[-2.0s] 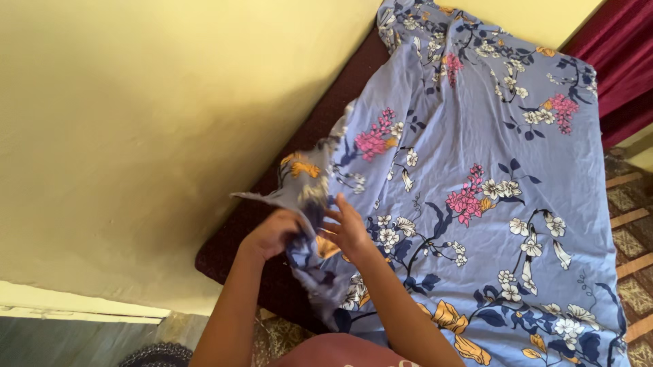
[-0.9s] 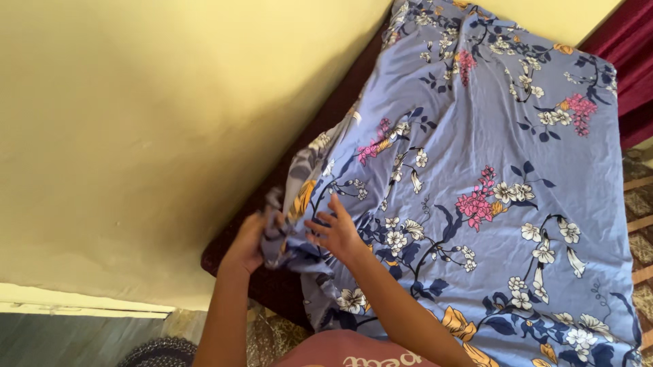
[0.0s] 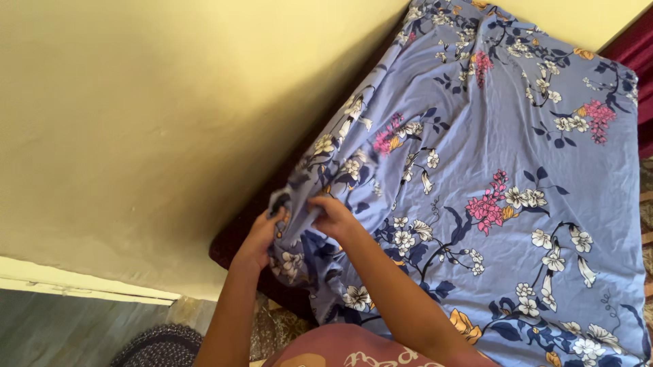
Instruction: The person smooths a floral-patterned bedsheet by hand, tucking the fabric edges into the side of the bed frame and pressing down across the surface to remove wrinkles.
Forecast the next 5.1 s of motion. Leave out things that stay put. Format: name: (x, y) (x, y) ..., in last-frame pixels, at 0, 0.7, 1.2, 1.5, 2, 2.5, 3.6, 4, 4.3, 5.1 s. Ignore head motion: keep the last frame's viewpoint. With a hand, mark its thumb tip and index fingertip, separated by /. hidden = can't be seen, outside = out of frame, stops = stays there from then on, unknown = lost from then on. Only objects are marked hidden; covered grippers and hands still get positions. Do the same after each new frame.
blue floral bedsheet: (485, 181) (477, 182) (468, 184) (465, 184) (462, 182) (454, 176) (468, 198) (476, 204) (477, 200) (475, 196)
left hand: (283, 206)/(291, 208) (246, 213)/(247, 201) (195, 212)/(192, 201) (202, 207)/(192, 195) (198, 215)/(190, 212) (239, 235)/(220, 217) (322, 301)/(321, 284) (363, 335)/(365, 311) outside/(381, 364) (378, 356)/(381, 346)
right hand: (309, 196)/(306, 193) (303, 203)/(298, 209) (304, 227)/(301, 230) (316, 232)/(311, 236) (319, 230)/(317, 234) (329, 235)/(327, 239) (392, 277)/(390, 279) (419, 322)/(425, 308) (423, 353)/(430, 333) outside/(415, 363)

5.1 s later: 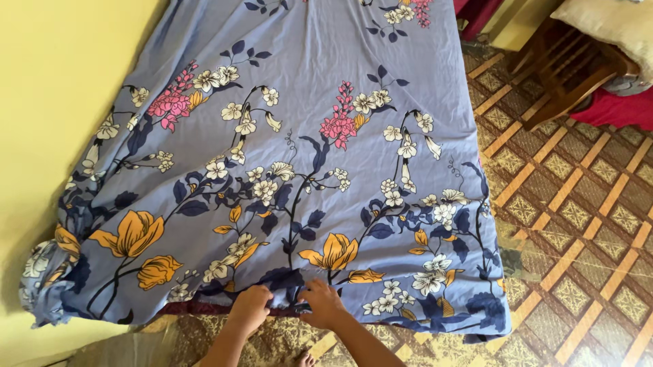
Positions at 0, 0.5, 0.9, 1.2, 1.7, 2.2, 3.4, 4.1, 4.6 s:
blue floral bedsheet: (306, 117) (301, 125) (296, 137) (292, 144) (293, 148) (293, 152) (290, 138) (305, 145) (317, 154)
left hand: (267, 311)/(268, 300) (275, 290)/(277, 276) (267, 343)/(277, 328) (268, 362)/(277, 345) (276, 302)/(275, 285) (321, 314)/(325, 268) (314, 316)/(310, 311) (318, 248)/(314, 223) (315, 245)/(313, 221)
right hand: (301, 318)/(300, 300) (326, 294)/(318, 281) (362, 340)/(366, 337) (365, 354)/(369, 347) (367, 299)/(371, 285) (347, 287)/(342, 274) (334, 303)/(342, 301) (342, 258)/(359, 233) (349, 256)/(364, 233)

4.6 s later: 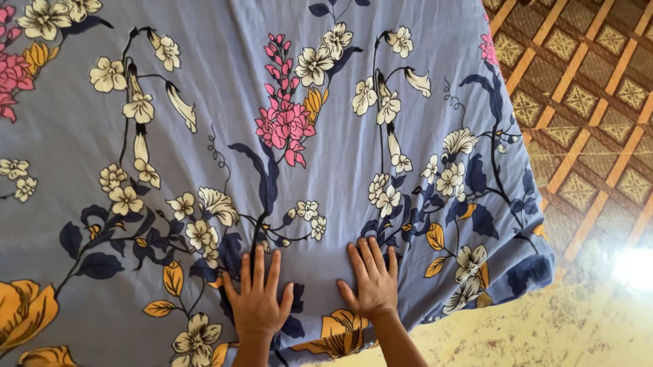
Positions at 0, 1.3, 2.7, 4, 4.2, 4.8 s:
blue floral bedsheet: (255, 143) (309, 200) (295, 183) (293, 187) (294, 189) (308, 206)
left hand: (289, 282)/(275, 250) (336, 271)/(317, 252) stops
right hand: (339, 280)/(353, 243) (422, 261)/(462, 268) (571, 313)/(565, 324) (557, 305)/(562, 315) (557, 280)/(579, 288) (448, 255)/(474, 251)

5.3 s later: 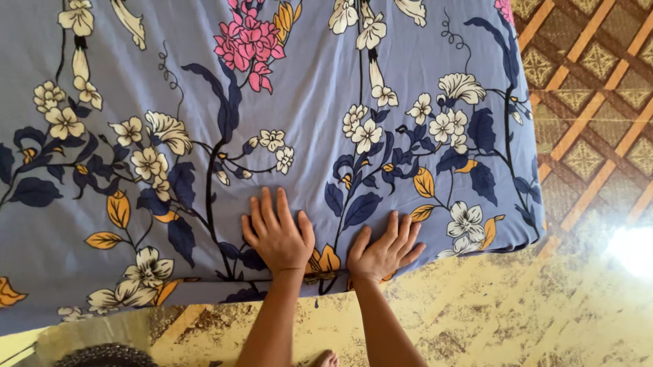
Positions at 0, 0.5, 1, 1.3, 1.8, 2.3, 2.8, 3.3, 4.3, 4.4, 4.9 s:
blue floral bedsheet: (265, 138) (260, 138) (195, 145) (167, 129) (133, 111) (115, 108) (100, 117) (62, 93) outside (7, 57) outside
left hand: (296, 213)/(277, 191) (247, 313)/(246, 314) (80, 238)/(34, 232) (66, 238)/(22, 232) (60, 238)/(23, 234) (54, 239)/(20, 234) (56, 241)/(17, 235) outside outside outside outside
right hand: (370, 227)/(398, 214) (367, 227)/(396, 213) (363, 227)/(392, 215) (359, 223)/(389, 214) (96, 234)/(117, 197) (99, 232)/(112, 200) (105, 235)/(117, 202) (96, 226)/(106, 194) (79, 220)/(106, 192) (84, 214)/(127, 202) outside

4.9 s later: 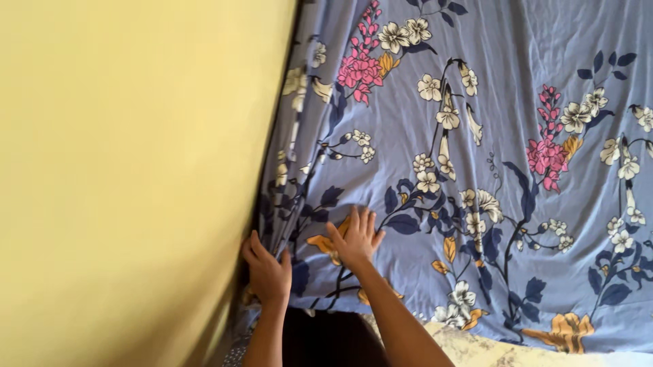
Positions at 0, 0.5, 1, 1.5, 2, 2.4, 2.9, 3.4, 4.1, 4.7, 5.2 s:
blue floral bedsheet: (459, 158) (464, 165) (463, 170) (454, 165) (449, 161) (435, 160) (435, 151) (434, 159) (438, 113) (432, 96) (424, 84)
left hand: (287, 244)/(252, 228) (285, 263)/(272, 261) (278, 268)/(268, 263) (265, 293)/(274, 256) (317, 258)/(288, 241) (283, 249)/(266, 240) (278, 244)/(265, 236) (273, 237)/(261, 235) (336, 129)/(322, 105) (340, 114)/(327, 88) (335, 117)/(324, 94)
right hand: (327, 225)/(357, 206) (261, 207)/(299, 183) (292, 181)/(302, 189) (289, 174)/(272, 185) (303, 168)/(290, 186) (294, 165)/(271, 184) (298, 154)/(284, 169) (285, 154)/(262, 162) (379, 134)/(402, 123) (387, 127)/(404, 122) (314, 45)/(330, 43)

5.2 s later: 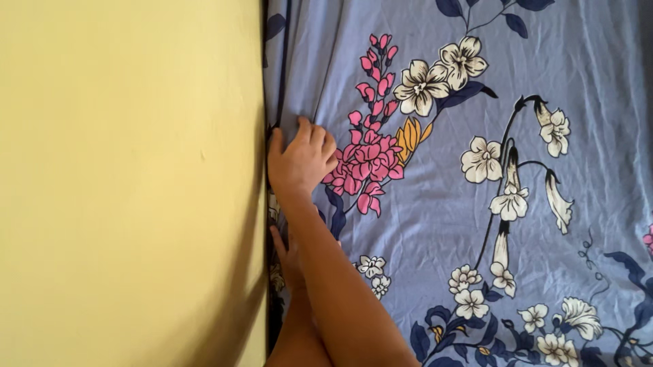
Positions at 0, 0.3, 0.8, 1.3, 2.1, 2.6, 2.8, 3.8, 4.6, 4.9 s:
blue floral bedsheet: (474, 189) (482, 185) (477, 185) (476, 186) (472, 184) (470, 183) (471, 187) (461, 184) (470, 191) (470, 191)
right hand: (279, 131)/(305, 119) (284, 140)/(300, 117) (305, 134)/(309, 133) (285, 138)/(299, 134) (278, 132)/(333, 121) (313, 151)/(316, 141) (282, 150)/(272, 142) (275, 121)/(261, 121) (521, 194)/(522, 190) (331, 195)/(361, 165)

